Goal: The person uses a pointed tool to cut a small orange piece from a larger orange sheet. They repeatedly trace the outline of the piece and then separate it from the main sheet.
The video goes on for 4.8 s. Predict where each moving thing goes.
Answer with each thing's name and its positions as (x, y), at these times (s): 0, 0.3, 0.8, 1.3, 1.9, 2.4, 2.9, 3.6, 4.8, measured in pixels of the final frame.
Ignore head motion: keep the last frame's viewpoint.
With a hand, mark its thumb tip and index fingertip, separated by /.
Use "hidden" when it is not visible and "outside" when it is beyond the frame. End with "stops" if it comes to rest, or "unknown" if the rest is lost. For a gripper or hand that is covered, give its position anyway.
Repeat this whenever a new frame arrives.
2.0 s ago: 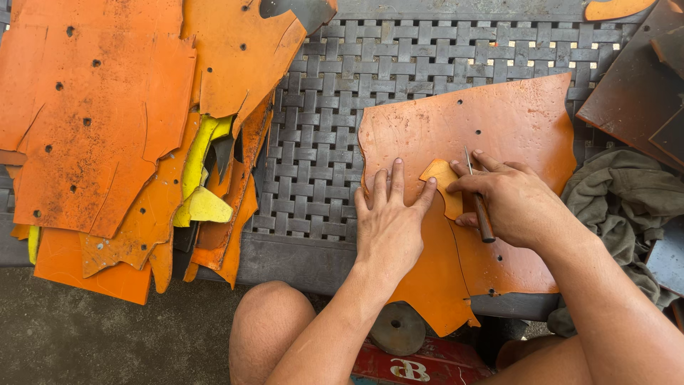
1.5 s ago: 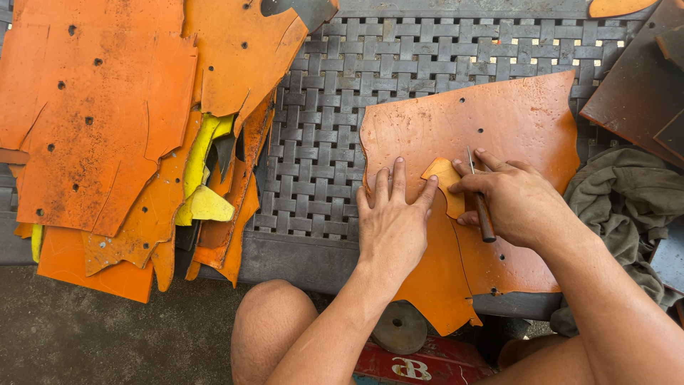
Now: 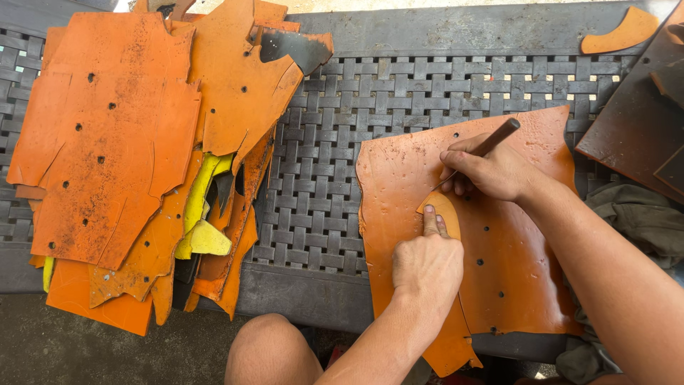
wooden-handled awl: (478, 150) (499, 206) (533, 288) (492, 322) (521, 298) (470, 179) (431, 202) (431, 201) (453, 129)
small curved orange template: (444, 212) (444, 209) (442, 209) (435, 206) (427, 201) (446, 221) (454, 241) (457, 241) (454, 211)
left hand: (441, 252)/(432, 226) (442, 249)/(433, 232) (444, 240)/(437, 239) (463, 227)/(463, 225) (470, 245)/(466, 234) (465, 237)/(460, 237) (474, 241)/(466, 237) (474, 230)/(464, 222) (467, 225)/(458, 207)
right hand: (450, 154)/(448, 177) (468, 186)/(464, 200) (489, 263)/(485, 270) (473, 305)/(468, 281) (498, 285)/(498, 268) (421, 200)/(440, 214) (405, 228)/(437, 237) (412, 225)/(437, 229) (424, 152)/(440, 167)

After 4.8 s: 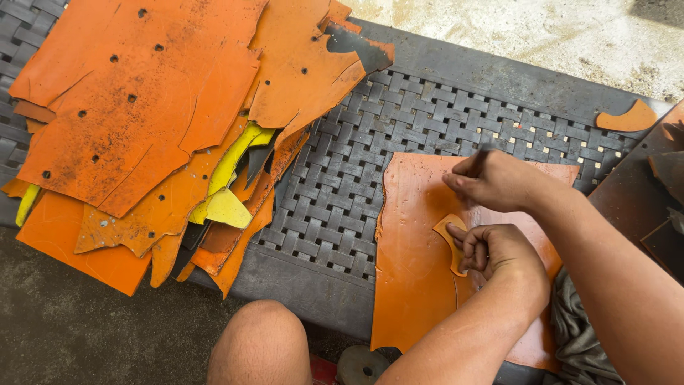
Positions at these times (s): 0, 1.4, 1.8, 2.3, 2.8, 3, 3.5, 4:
wooden-handled awl: (477, 166) (578, 287) (538, 335) (522, 266) (521, 266) (519, 264) (519, 269) (487, 309)
small curved orange template: (453, 240) (372, 260) (382, 288) (378, 282) (382, 272) (403, 268) (449, 282) (459, 283)
large orange sheet with a row of holes: (470, 260) (453, 281) (445, 273) (435, 278) stops
left hand: (464, 254)/(457, 237) (360, 270)/(352, 242) (385, 256)/(389, 251) (360, 318)/(348, 269) (374, 296)/(360, 262) (392, 291)/(386, 258) (449, 311)/(428, 276) (456, 312)/(442, 255)
right hand: (447, 179)/(455, 197) (561, 267)/(572, 272) (508, 315)/(520, 289) (489, 275)/(520, 235) (489, 271)/(516, 233) (488, 270)/(514, 234) (491, 272)/(513, 237) (464, 322)/(471, 288)

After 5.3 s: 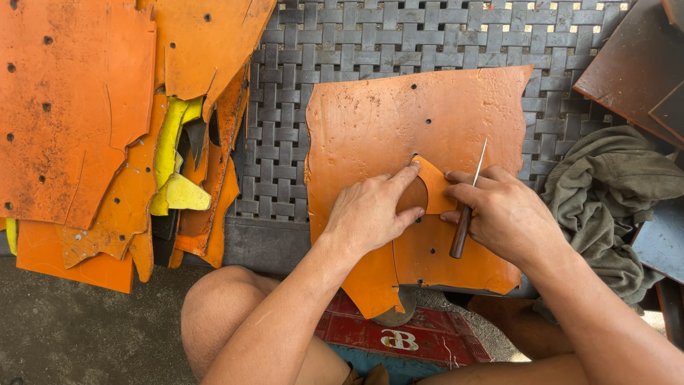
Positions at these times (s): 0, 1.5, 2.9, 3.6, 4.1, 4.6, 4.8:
wooden-handled awl: (467, 209) (465, 207) (467, 209) (454, 206) (450, 207) (478, 185) (468, 185)
small curved orange template: (435, 185) (438, 189) (425, 192) (425, 188) (419, 199) (432, 184) (430, 183)
left hand: (420, 215)/(414, 164) (430, 221)/(423, 171) (414, 207)/(412, 164) (407, 204)/(412, 165) (407, 205)/(410, 161) (423, 217)/(417, 180) (430, 224)/(415, 168)
right hand: (446, 218)/(452, 194) (458, 220)/(456, 194) (448, 219)/(451, 201) (433, 222)/(442, 196) (449, 231)/(445, 211) (456, 194)/(479, 183) (443, 195)/(464, 184)

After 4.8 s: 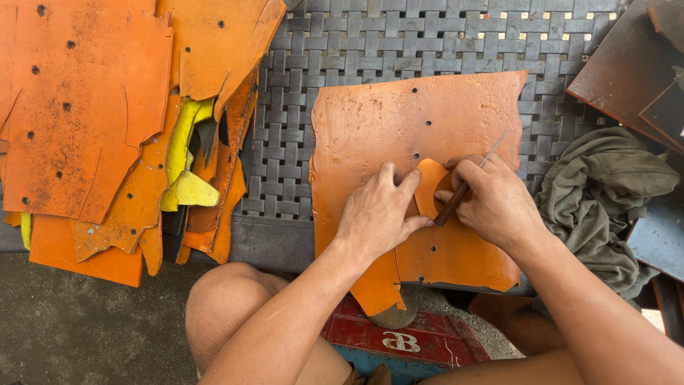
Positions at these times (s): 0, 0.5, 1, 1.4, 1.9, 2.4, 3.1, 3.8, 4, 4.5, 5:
wooden-handled awl: (465, 187) (467, 189) (465, 193) (464, 193) (458, 186) (482, 182) (461, 204) (454, 195) (475, 186) (484, 184) (463, 192)
small curved orange template: (429, 186) (424, 185) (423, 189) (423, 189) (423, 180) (435, 181) (422, 194) (430, 180) (444, 169) (433, 170) (433, 184)
left hand: (429, 226)/(414, 171) (435, 225)/(407, 167) (428, 216)/(406, 162) (429, 218)/(407, 157) (424, 215)/(404, 159) (412, 190)/(418, 181) (421, 212)/(405, 171) (393, 193)/(400, 166) (398, 192)/(399, 167) (415, 171)/(413, 154) (428, 220)/(424, 195)
right hand: (442, 198)/(461, 186) (447, 207)/(471, 195) (448, 218)/(469, 202) (453, 214)/(463, 199) (441, 215)/(455, 188) (450, 189)/(469, 186) (443, 217)/(457, 206) (438, 214)/(456, 189) (448, 200)/(473, 189) (454, 185)/(477, 187) (453, 201)/(459, 192)

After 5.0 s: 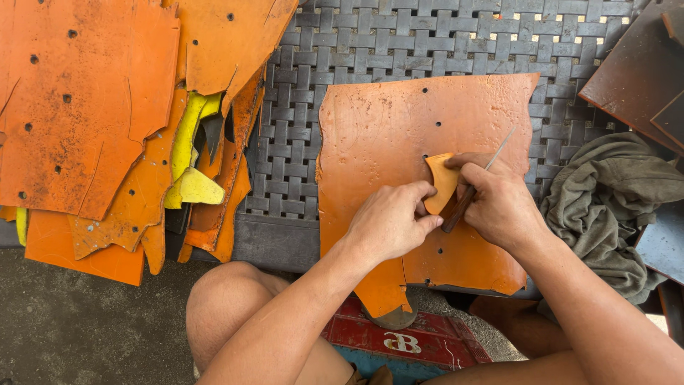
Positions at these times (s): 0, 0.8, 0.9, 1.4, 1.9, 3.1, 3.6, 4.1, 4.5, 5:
wooden-handled awl: (471, 189) (476, 185) (476, 184) (478, 183) (483, 186) (482, 185) (481, 184) (484, 185) (511, 166) (508, 111)
left hand: (436, 217)/(432, 192) (435, 213)/(428, 168) (435, 213)/(427, 169) (437, 214)/(428, 169) (441, 213)/(428, 170) (442, 212)/(429, 174) (438, 210)/(432, 166) (430, 207)/(440, 180) (430, 208)/(437, 175) (432, 208)/(436, 185)
right hand: (460, 198)/(467, 190) (457, 194)/(478, 191) (456, 196)/(479, 191) (453, 200)/(482, 191) (462, 202)/(484, 192) (462, 201)/(481, 191) (466, 195)/(481, 189) (463, 200)/(486, 191) (483, 151)/(500, 164) (477, 101)/(462, 134)

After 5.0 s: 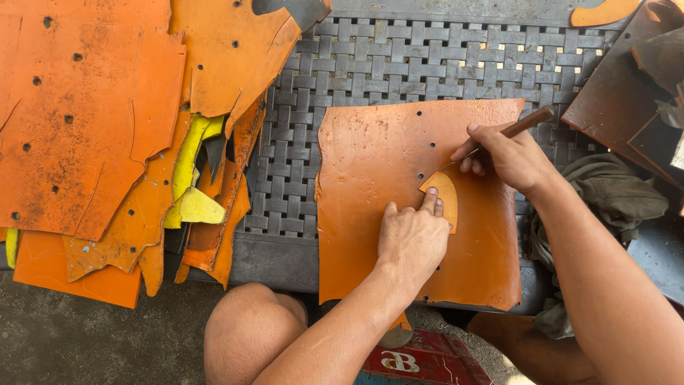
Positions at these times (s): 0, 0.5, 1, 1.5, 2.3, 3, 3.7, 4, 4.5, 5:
wooden-handled awl: (500, 135) (499, 153) (512, 276) (474, 289) (473, 285) (570, 163) (427, 172) (422, 174) (443, 125) (444, 128)
small curved orange template: (445, 198) (445, 196) (445, 195) (443, 185) (442, 169) (436, 191) (437, 215) (438, 217) (441, 198) (439, 199)
left hand: (432, 227)/(434, 206) (430, 227)/(434, 201) (436, 216)/(432, 219) (459, 198)/(460, 204) (454, 203)/(457, 206) (456, 207)/(451, 201) (467, 211)/(460, 204) (466, 213)/(458, 204) (465, 214)/(456, 202) (463, 215)/(453, 202)
right hand: (471, 126)/(457, 156) (475, 139)/(460, 164) (494, 243)/(470, 247) (456, 259)/(456, 244) (447, 257)/(453, 243) (497, 144)/(488, 147) (400, 195)/(426, 205) (403, 197)/(424, 195) (407, 138)/(420, 158) (413, 140)/(427, 158)

